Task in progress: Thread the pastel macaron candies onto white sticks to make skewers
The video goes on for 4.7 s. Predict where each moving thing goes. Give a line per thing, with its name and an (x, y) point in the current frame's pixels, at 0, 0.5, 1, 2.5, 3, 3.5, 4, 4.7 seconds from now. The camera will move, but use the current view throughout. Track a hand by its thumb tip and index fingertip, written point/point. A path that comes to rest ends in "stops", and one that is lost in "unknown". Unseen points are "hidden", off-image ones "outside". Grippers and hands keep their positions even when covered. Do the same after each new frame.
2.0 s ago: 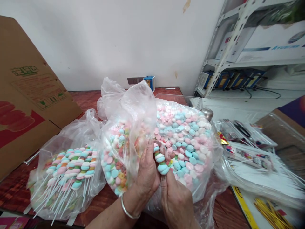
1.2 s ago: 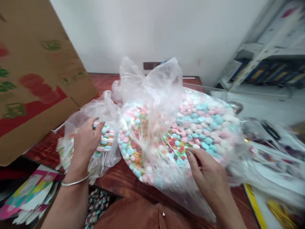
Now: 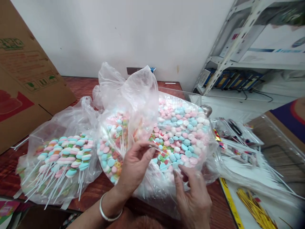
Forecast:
white stick: (168, 158) (193, 158) (171, 138) (177, 152) (166, 160) (167, 160) (168, 160) (166, 165)
pink macaron candy: hidden hidden hidden (167, 148) (161, 142) (163, 146) (167, 154) (162, 161)
large clear plastic bag of candies: (152, 137) (152, 137) (152, 137) (152, 137) (152, 137) (152, 137) (152, 137) (158, 141)
left hand: (155, 151)/(155, 149) (166, 157)/(178, 155) (164, 143)/(168, 144) (170, 149)/(166, 144) (165, 145)/(161, 138) (165, 148)/(162, 143) (167, 155)/(166, 150) (136, 163)/(133, 169)
right hand: (178, 174)/(177, 168) (201, 164)/(194, 161) (180, 146)/(178, 146) (179, 156)/(173, 156) (171, 173)/(163, 183) (171, 169)/(159, 172) (167, 158)/(158, 165) (174, 168)/(172, 173)

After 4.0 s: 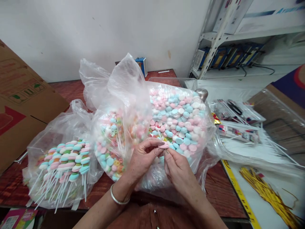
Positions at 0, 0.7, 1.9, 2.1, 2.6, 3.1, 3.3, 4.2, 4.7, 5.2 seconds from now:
white stick: (165, 152) (165, 156) (154, 148) (162, 148) (154, 144) (148, 145) (146, 146) (151, 147) (153, 150) (148, 140)
pink macaron candy: (163, 146) (161, 153) (150, 146) (157, 145) (150, 142) (144, 143) (142, 144) (147, 144) (157, 155) (144, 132)
green gummy ring: hidden hidden hidden hidden hidden hidden hidden hidden (152, 150) (143, 136)
large clear plastic bag of candies: (150, 127) (154, 134) (151, 130) stops
left hand: (164, 147)/(162, 142) (135, 159)/(132, 165) (137, 146)/(139, 136) (135, 145)/(138, 142) (125, 142)/(126, 138) (132, 145)/(134, 142) (132, 145)/(135, 142) (132, 142)/(135, 136) (154, 149)/(157, 150) (128, 132)/(127, 125)
right hand: (163, 150)/(156, 158) (173, 159)/(173, 164) (161, 150)/(163, 155) (166, 150)/(168, 156) (164, 147)/(162, 151) (157, 146)/(156, 151) (156, 147)/(155, 152) (152, 148)/(152, 154) (160, 164)/(155, 168) (145, 143)/(146, 145)

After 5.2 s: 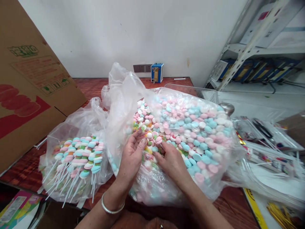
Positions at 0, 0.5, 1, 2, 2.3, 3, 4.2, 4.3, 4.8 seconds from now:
white stick: (162, 150) (158, 141) (167, 143) (183, 157) (186, 175) (185, 183) (186, 173) (184, 174) (180, 176)
pink macaron candy: (159, 140) (154, 135) (165, 133) (181, 148) (183, 169) (181, 175) (184, 165) (182, 166) (179, 168)
green gummy ring: (158, 145) (151, 134) (162, 130) (180, 141) (180, 161) (178, 167) (181, 159) (180, 160) (178, 157)
pink and blue macaron candy: hidden hidden (158, 143) (172, 158) (165, 147) (169, 149) (180, 153) (177, 154) (175, 152)
left hand: (145, 138)/(143, 131) (146, 140)/(145, 135) (156, 146)/(157, 137) (178, 161)/(176, 153) (170, 148)/(164, 145) (174, 152)/(168, 146) (174, 147)/(178, 141) (177, 144)/(183, 144) (181, 152)/(184, 161)
right hand: (159, 152)/(160, 155) (158, 144)/(155, 139) (157, 144)/(154, 145) (177, 158)/(171, 157) (187, 180)/(179, 182) (186, 186)/(174, 186) (186, 173)/(181, 181) (186, 178)/(179, 181) (183, 179)/(172, 176)

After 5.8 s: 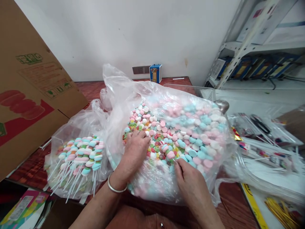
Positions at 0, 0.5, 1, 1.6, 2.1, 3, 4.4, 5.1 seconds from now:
white stick: (174, 160) (167, 161) (168, 164) (173, 165) (173, 166) hidden (185, 175) (185, 175)
pink macaron candy: (171, 155) (164, 156) (165, 158) (171, 159) (172, 161) (183, 139) (182, 168) (183, 167)
green gummy ring: (168, 151) (161, 151) (162, 154) (168, 155) (172, 156) hidden (179, 161) (180, 160)
pink and blue macaron candy: (165, 148) (158, 147) (160, 149) (164, 150) (173, 151) (179, 133) (176, 155) (177, 154)
small gummy ring: hidden (147, 134) (154, 138) (160, 142) (173, 146) hidden (174, 148) (175, 149)
left hand: (150, 141)/(151, 142) (149, 134)/(150, 132) (154, 138)/(152, 136) (160, 142)/(158, 139) (172, 148)/(171, 143) (176, 138)/(178, 143) (173, 142)/(169, 136) (177, 148)/(175, 139)
right hand: (176, 163)/(174, 170) (169, 165)/(165, 171) (169, 167)/(167, 178) (176, 168)/(169, 167) (174, 169)/(165, 165) (185, 150)/(181, 149) (185, 175)/(176, 179) (185, 172)/(174, 176)

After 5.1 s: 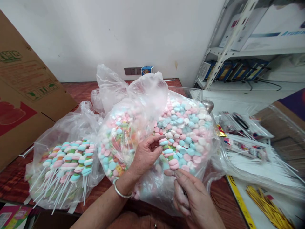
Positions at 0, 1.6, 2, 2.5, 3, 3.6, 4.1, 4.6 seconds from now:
pink macaron candy: (173, 164) (144, 172) hidden hidden hidden hidden hidden hidden
pink and blue macaron candy: (168, 153) (142, 160) hidden hidden hidden hidden hidden hidden
blue-topped macaron candy: (163, 142) (138, 148) hidden hidden hidden hidden hidden hidden
left hand: (168, 147)/(166, 138) (129, 147)/(131, 129) (80, 145)/(80, 137) (153, 174)/(160, 158) (112, 149)/(110, 140) (129, 141)/(131, 134) (133, 143)/(136, 139) (144, 155)/(145, 154)
right hand: (175, 169)/(166, 174) (145, 182)/(140, 179) (170, 163)/(165, 158) unknown

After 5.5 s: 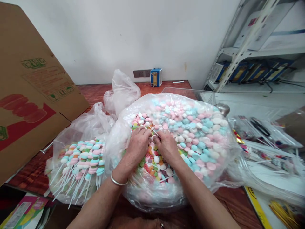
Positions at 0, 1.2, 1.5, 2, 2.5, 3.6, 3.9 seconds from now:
white stick: (155, 132) (168, 147) (165, 150) (163, 154) (163, 156) hidden hidden
white macaron candy: hidden (156, 144) (154, 139) (156, 141) (158, 145) (164, 149) (171, 150)
left hand: (149, 138)/(151, 139) (160, 143)/(157, 138) (156, 141)/(153, 135) (160, 145)/(157, 137) (162, 148)/(162, 142) (155, 146)/(154, 148) (151, 142)/(153, 144)
right hand: (157, 136)/(155, 139) (162, 153)/(161, 145) (170, 161)/(163, 159) (166, 165)/(166, 177) (164, 161)/(163, 172) (174, 157)/(170, 159) (182, 160)/(177, 161)

